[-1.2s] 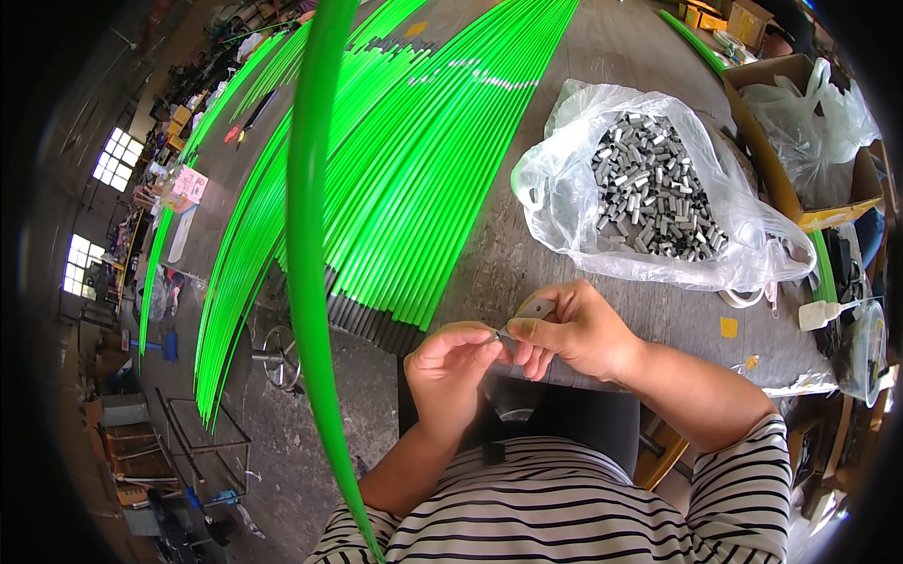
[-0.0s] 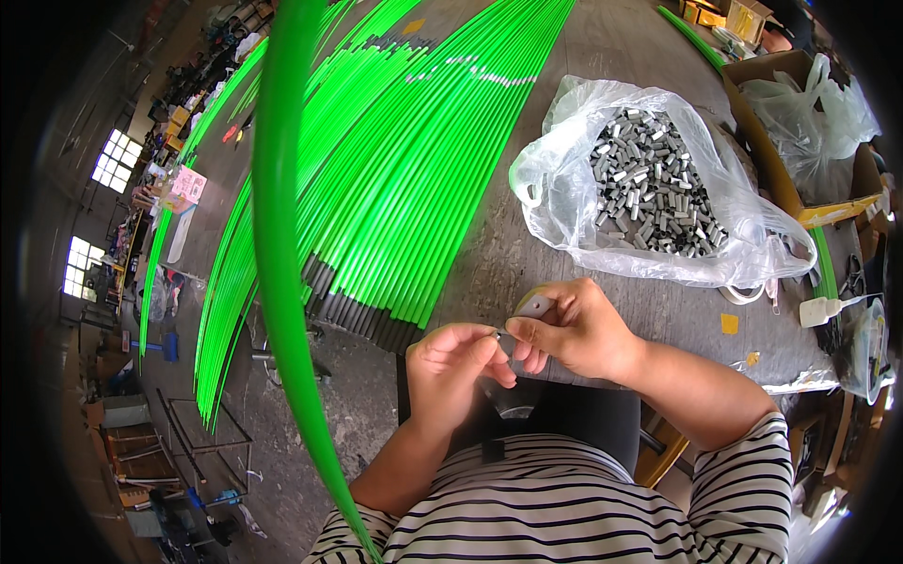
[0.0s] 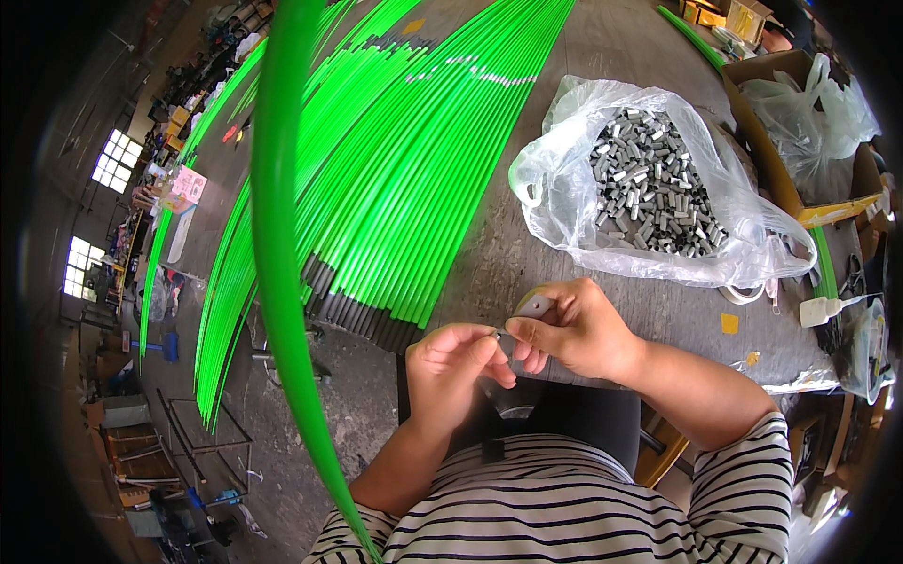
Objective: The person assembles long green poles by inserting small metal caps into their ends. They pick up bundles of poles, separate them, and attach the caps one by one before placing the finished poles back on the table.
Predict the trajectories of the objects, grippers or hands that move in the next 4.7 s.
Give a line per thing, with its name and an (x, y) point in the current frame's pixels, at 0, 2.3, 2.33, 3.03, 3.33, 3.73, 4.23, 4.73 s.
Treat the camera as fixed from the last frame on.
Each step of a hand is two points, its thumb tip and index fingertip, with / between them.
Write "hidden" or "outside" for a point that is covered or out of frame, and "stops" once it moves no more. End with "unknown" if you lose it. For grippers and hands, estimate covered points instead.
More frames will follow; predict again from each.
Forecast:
long green pole: (274, 226) (300, 225) (306, 234) (266, 247) (261, 250) (268, 250) (281, 251) (281, 250)

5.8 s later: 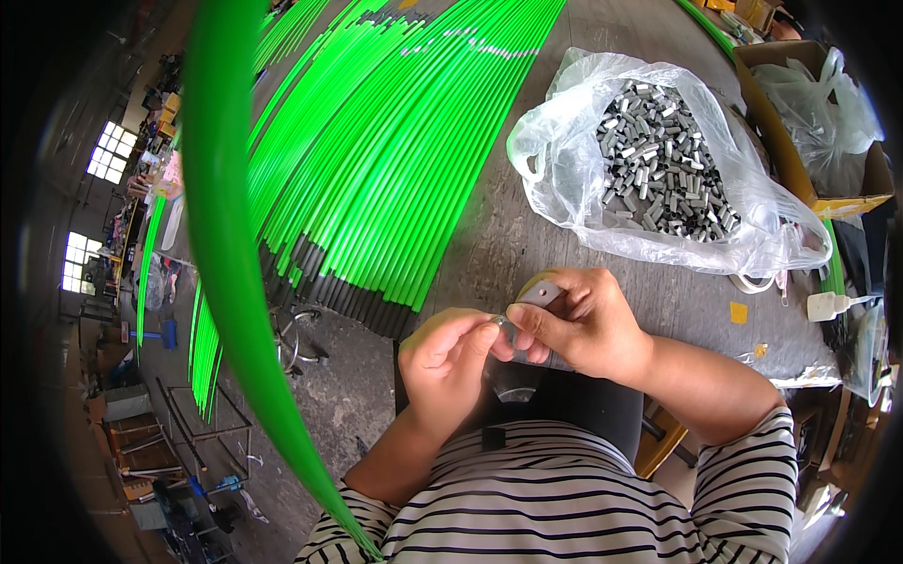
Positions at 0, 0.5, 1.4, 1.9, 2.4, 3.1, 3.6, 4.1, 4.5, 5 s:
long green pole: (219, 226) (237, 226) (245, 227) (232, 223) (229, 222) (256, 222) (229, 223) (233, 222) (234, 219) (209, 218)
left hand: (494, 326)/(495, 323) (484, 322)/(487, 360) (492, 330)/(482, 318) (494, 333)/(487, 320) (492, 331)/(491, 325) (486, 322)/(494, 320) (498, 328)/(492, 309) (492, 327)/(481, 314) (492, 329)/(483, 317) (494, 333)/(492, 321)

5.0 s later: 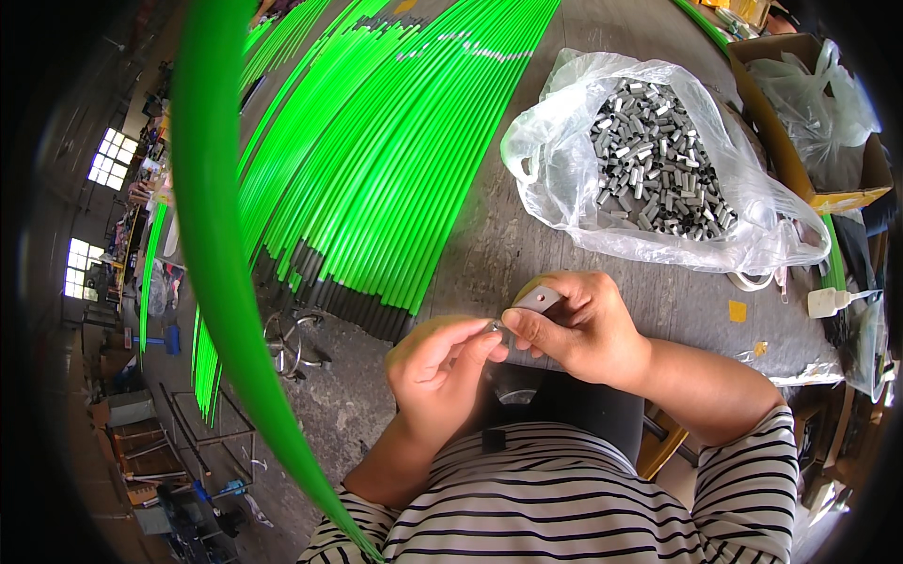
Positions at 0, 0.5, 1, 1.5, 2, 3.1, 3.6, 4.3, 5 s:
long green pole: (207, 226) (214, 226) (218, 225) (178, 223) (173, 226) (206, 224) (150, 217) (183, 221) (160, 218)
left hand: (489, 335)/(487, 323) (483, 334)/(495, 340) (485, 332)/(478, 317) (488, 336)/(483, 321) (485, 332)/(491, 342) (484, 337)/(479, 320) stops

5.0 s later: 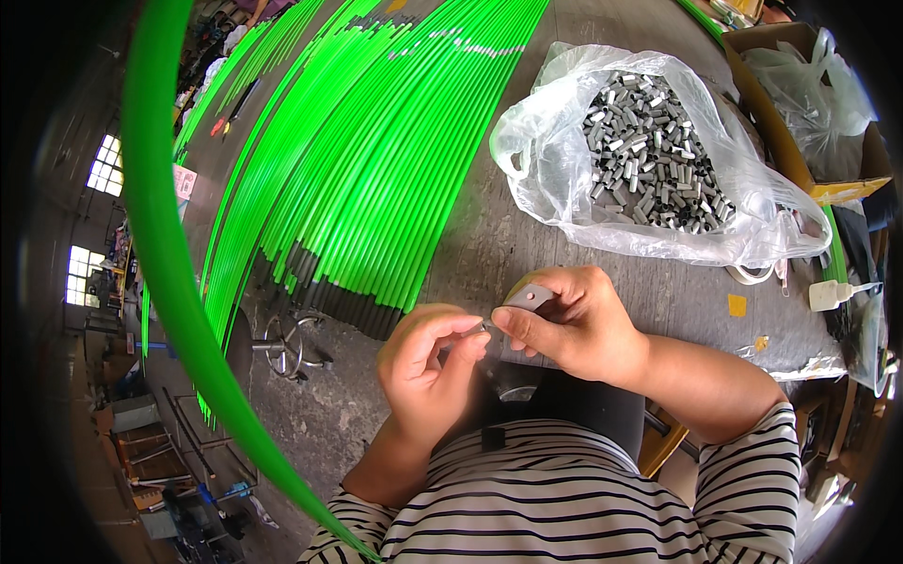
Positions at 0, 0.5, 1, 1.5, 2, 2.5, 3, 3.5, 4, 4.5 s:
long green pole: (154, 226) (139, 229) (165, 230) (168, 227) (154, 225) (176, 117) (96, 119) (50, 216) hidden (687, 218)
left hand: (480, 333)/(472, 321) (478, 331)/(481, 337) (473, 328)/(478, 322) (478, 333)/(471, 316) (478, 331)/(477, 321) (423, 315)/(422, 318) (421, 345)/(425, 340) (397, 408)/(409, 380) (254, 462)/(276, 484) (400, 418)/(404, 424)
right hand: (502, 319)/(513, 332) (500, 322)/(510, 333) (499, 322)/(507, 334) (502, 316)/(513, 329) (501, 320)/(508, 328) (518, 288)/(513, 275) (461, 370)/(452, 341) (453, 396)/(459, 378) (518, 314)/(534, 290) (820, 129)/(797, 112)

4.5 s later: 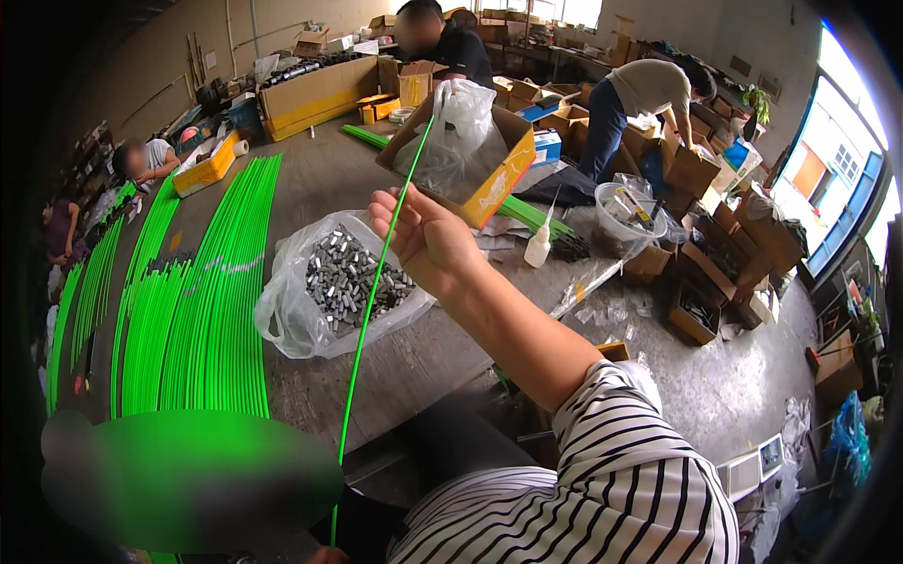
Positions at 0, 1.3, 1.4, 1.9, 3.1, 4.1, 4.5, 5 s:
long green pole: (370, 303) (325, 340) (341, 376) (227, 324) (245, 309) stops
flat metal blade: hidden (289, 399) (289, 399) hidden (305, 403) (309, 401) (317, 397) (318, 395)
left hand: (332, 549)/(342, 555) (356, 526)/(337, 525) (357, 519)/(333, 517) (287, 504)/(266, 482) (295, 504)/(309, 492) (265, 444)/(236, 430) (199, 477)/(167, 461) (174, 536)/(169, 534)
right hand: (410, 187)/(391, 194) (333, 427)/(328, 418) (295, 409)/(303, 421) (288, 379)/(283, 365) (305, 414)/(295, 407) (309, 415)/(301, 409) (317, 409)/(308, 405) (314, 409)/(311, 405)

